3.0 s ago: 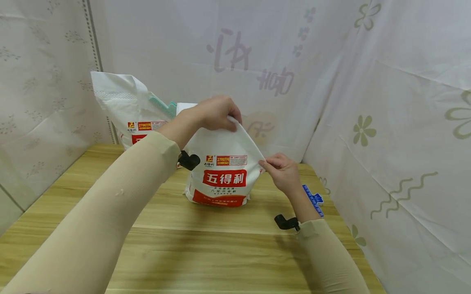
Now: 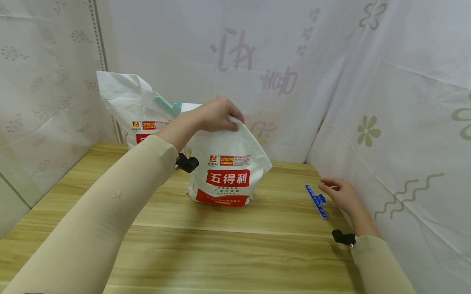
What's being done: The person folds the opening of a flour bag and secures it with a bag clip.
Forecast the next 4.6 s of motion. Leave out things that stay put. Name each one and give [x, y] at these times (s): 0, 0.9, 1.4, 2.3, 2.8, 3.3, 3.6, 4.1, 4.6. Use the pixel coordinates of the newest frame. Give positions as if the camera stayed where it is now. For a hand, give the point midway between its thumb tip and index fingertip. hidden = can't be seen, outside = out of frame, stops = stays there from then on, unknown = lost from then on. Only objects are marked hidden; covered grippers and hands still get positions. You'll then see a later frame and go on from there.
blue and white bag clip: [317, 201] [317, 201] [316, 202] [317, 194] [316, 184] [316, 179] [316, 174] [317, 168] [315, 164]
right hand: [329, 183] [331, 197] [331, 199] [329, 189] [331, 183] [327, 181] [329, 175] [329, 168] [329, 163]

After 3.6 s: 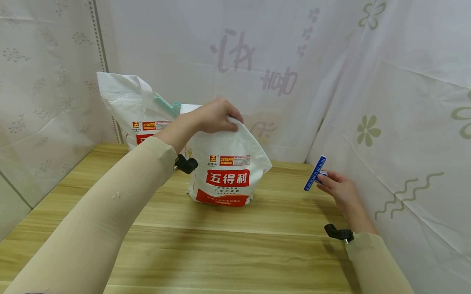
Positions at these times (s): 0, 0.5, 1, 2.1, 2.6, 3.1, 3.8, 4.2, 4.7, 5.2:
blue and white bag clip: [316, 174] [316, 167] [315, 164] [317, 153] [314, 148] [304, 143] [286, 140] [276, 139] [267, 139] [261, 140]
right hand: [329, 175] [329, 168] [329, 163] [333, 151] [330, 145] [321, 139] [302, 135] [291, 133] [283, 133] [277, 133]

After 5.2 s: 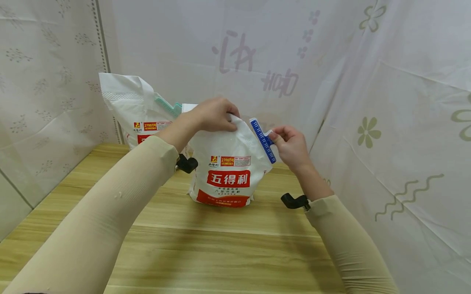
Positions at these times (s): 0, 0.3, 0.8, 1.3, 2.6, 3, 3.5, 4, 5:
blue and white bag clip: [263, 140] [260, 142] [256, 143] [254, 143] [252, 143] [254, 143] stops
left hand: [246, 126] [243, 125] [241, 124] [241, 124] [243, 123] [243, 123] [248, 123] [249, 120] [198, 87]
right hand: [278, 134] [275, 135] [271, 136] [269, 136] [267, 136] [266, 137] [279, 143] [277, 164] [277, 164]

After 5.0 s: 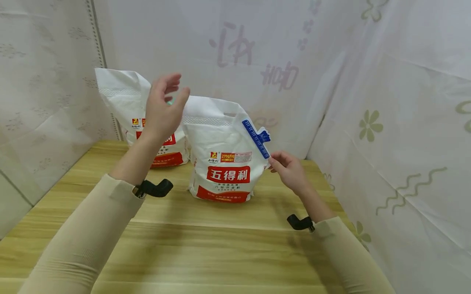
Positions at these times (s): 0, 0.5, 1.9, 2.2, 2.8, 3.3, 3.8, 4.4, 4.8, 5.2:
left hand: [196, 82] [201, 106] [197, 132] [201, 146] [200, 161] [201, 166] [199, 166] [198, 148] [194, 146] [197, 137]
right hand: [277, 159] [276, 160] [277, 163] [272, 168] [275, 166] [271, 169] [270, 170] [278, 159] stops

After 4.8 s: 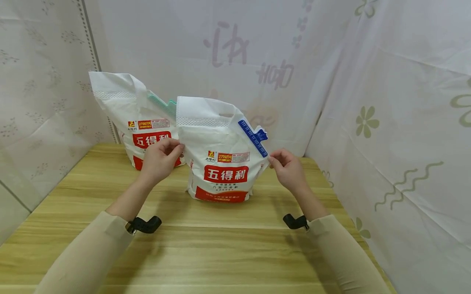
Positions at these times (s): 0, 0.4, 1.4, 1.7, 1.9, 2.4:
left hand: [190, 147] [193, 139] [213, 175] stops
right hand: [277, 158] [276, 157] [253, 177] stops

